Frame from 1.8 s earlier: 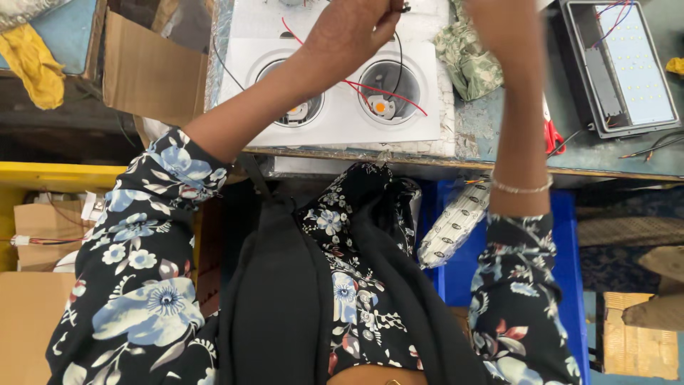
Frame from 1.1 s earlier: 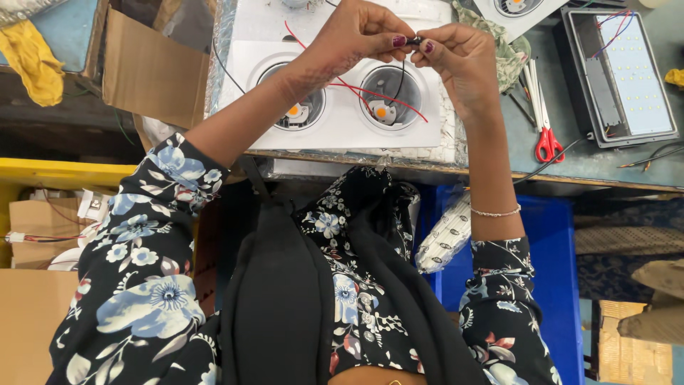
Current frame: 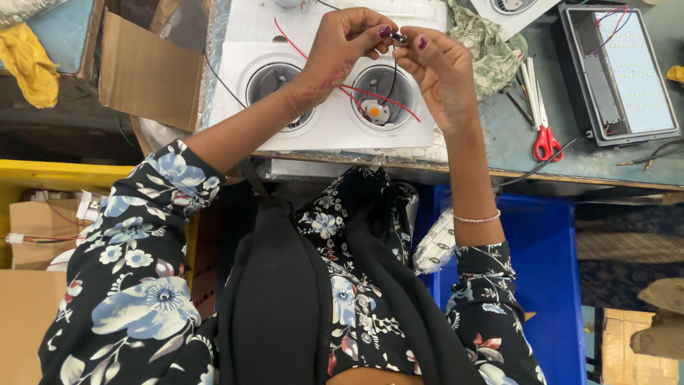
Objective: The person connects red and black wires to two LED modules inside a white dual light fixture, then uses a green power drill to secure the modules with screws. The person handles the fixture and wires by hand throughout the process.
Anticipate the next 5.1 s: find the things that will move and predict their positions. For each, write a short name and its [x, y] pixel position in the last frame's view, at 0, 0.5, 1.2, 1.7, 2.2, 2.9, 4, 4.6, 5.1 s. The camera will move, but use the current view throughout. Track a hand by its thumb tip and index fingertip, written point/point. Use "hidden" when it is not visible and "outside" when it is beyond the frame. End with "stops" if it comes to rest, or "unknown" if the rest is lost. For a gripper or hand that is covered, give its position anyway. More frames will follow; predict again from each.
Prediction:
white dual light fixture: [325, 96] [325, 96] [325, 96] [329, 96] [338, 94] [339, 90] stops
small black connector: [399, 37] [398, 41] [471, 34] hidden hidden hidden hidden hidden hidden
right hand: [424, 42]/[408, 35] [418, 46]/[402, 41] [474, 49]/[470, 43] [428, 54]/[432, 39] [449, 13]/[436, 26] [395, 89]/[407, 93] [371, 84]/[380, 83] [415, 56]/[406, 59] [400, 53]/[397, 58]

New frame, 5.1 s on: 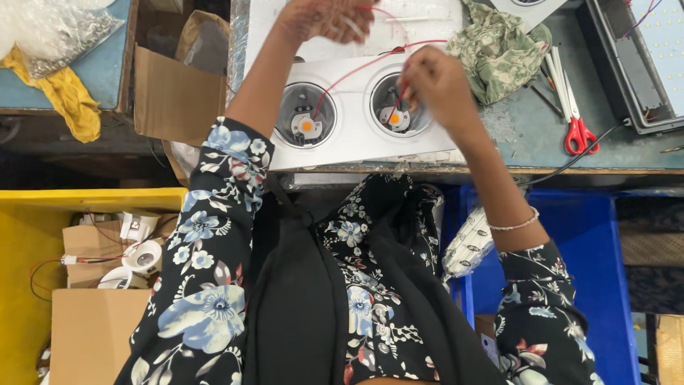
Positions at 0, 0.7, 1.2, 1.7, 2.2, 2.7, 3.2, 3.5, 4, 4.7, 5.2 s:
left hand: outside/[368, 23] [385, 62]/[371, 70] [372, 65]/[379, 67] [374, 70]/[385, 67] [362, 69]/[387, 65] [369, 72]/[382, 73] [368, 19]/[363, 28] outside/[365, 30] outside/[373, 6] [394, 50]/[381, 62] [392, 36]/[395, 36]
right hand: [411, 66]/[407, 70] [415, 99]/[423, 99] [405, 103]/[420, 108] [403, 103]/[420, 112] [397, 101]/[412, 106] [393, 101]/[411, 103] [389, 104]/[392, 86] [386, 85]/[390, 80] [372, 71]/[370, 60] [346, 165]/[341, 161] [438, 88]/[425, 82]

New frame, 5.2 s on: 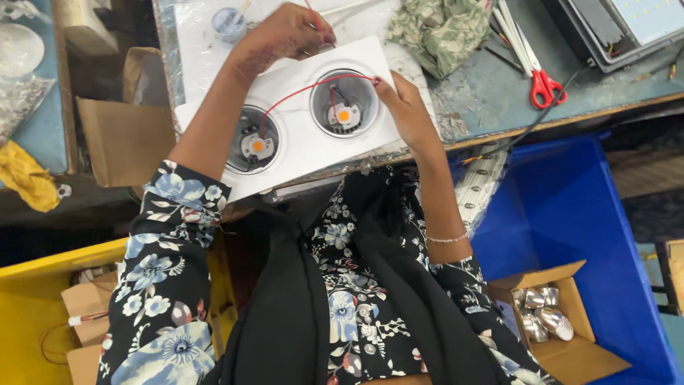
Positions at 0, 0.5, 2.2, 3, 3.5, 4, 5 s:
white dual light fixture: [296, 120] [296, 119] [302, 134] stops
white wire sleeve tube: [347, 7] hidden hidden hidden hidden outside [366, 19]
left hand: [323, 40]/[328, 39] [354, 8]/[363, 21] outside outside [372, 12]/[356, 35] [364, 57]/[351, 61] [350, 62]/[350, 53]
right hand: [378, 83]/[366, 79] [395, 80]/[384, 76] unknown

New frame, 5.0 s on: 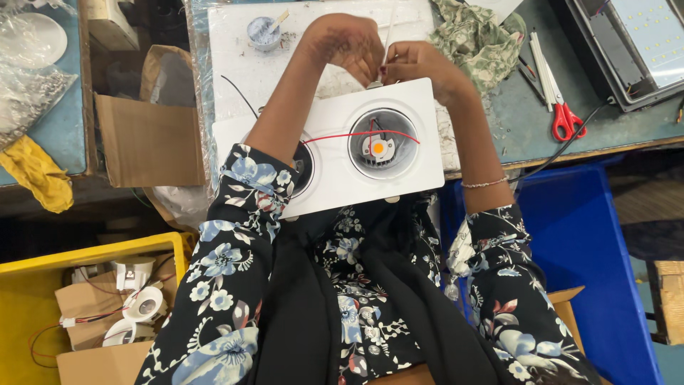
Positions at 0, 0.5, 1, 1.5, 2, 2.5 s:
white wire sleeve tube: [388, 37] [374, 44] [369, 43] [381, 44] [367, 49] [363, 54]
left hand: [372, 78]/[371, 70] [372, 29]/[369, 31] [367, 23]/[366, 25] [373, 19]/[370, 37] [370, 19]/[364, 31] [366, 17]/[362, 36]
right hand: [384, 73]/[383, 70] [377, 93]/[363, 91] [364, 79]/[367, 89] [373, 77]/[365, 78] [373, 87]/[362, 83] [363, 89]/[356, 89]

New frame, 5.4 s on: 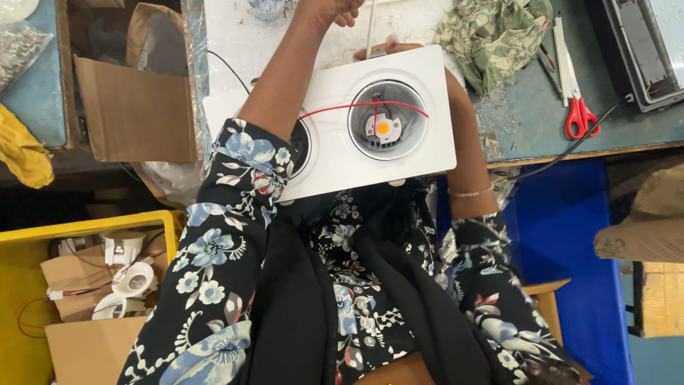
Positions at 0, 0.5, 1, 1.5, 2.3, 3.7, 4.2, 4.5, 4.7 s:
white dual light fixture: [331, 128] [326, 121] [322, 118] [315, 122] [325, 113] [345, 146] [349, 153] [355, 148] [359, 144]
white wire sleeve tube: [371, 27] [358, 28] hidden hidden [407, 53] [469, 134] [460, 108] [450, 104] [484, 105]
right hand: [395, 66]/[376, 58] [411, 106]/[413, 69] [404, 103]/[400, 73] [399, 109]/[397, 80] [402, 201]/[398, 136] [384, 155]/[384, 143] [397, 151]/[392, 151] [387, 150]/[394, 150] [407, 156]/[402, 145]

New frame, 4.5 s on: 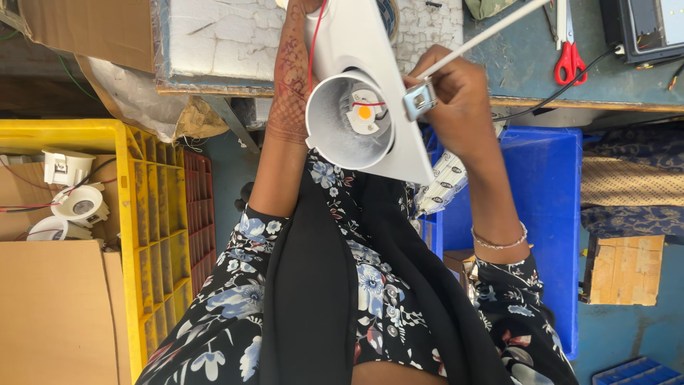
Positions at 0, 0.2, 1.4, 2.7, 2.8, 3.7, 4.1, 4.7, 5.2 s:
white dual light fixture: [358, 77] [364, 72] [374, 63] [368, 47] [369, 47] outside outside [312, 8] [304, 11]
white wire sleeve tube: [486, 36] [529, 42] [518, 35] outside outside hidden hidden hidden hidden
left hand: [305, 12]/[327, 8] [303, 15]/[327, 8] [303, 8]/[327, 8] [293, 18]/[314, 10] [283, 24]/[303, 12] [322, 30]/[330, 21] [292, 42]/[302, 34] [384, 4]/outside [351, 15]/outside
right hand: [401, 83]/[408, 85] [425, 94]/[422, 79] [430, 83]/[431, 75] [438, 129]/[447, 97] [408, 138]/[425, 97] [457, 23]/[442, 34] [419, 32]/[409, 45] [416, 30]/outside [400, 27]/[412, 1]

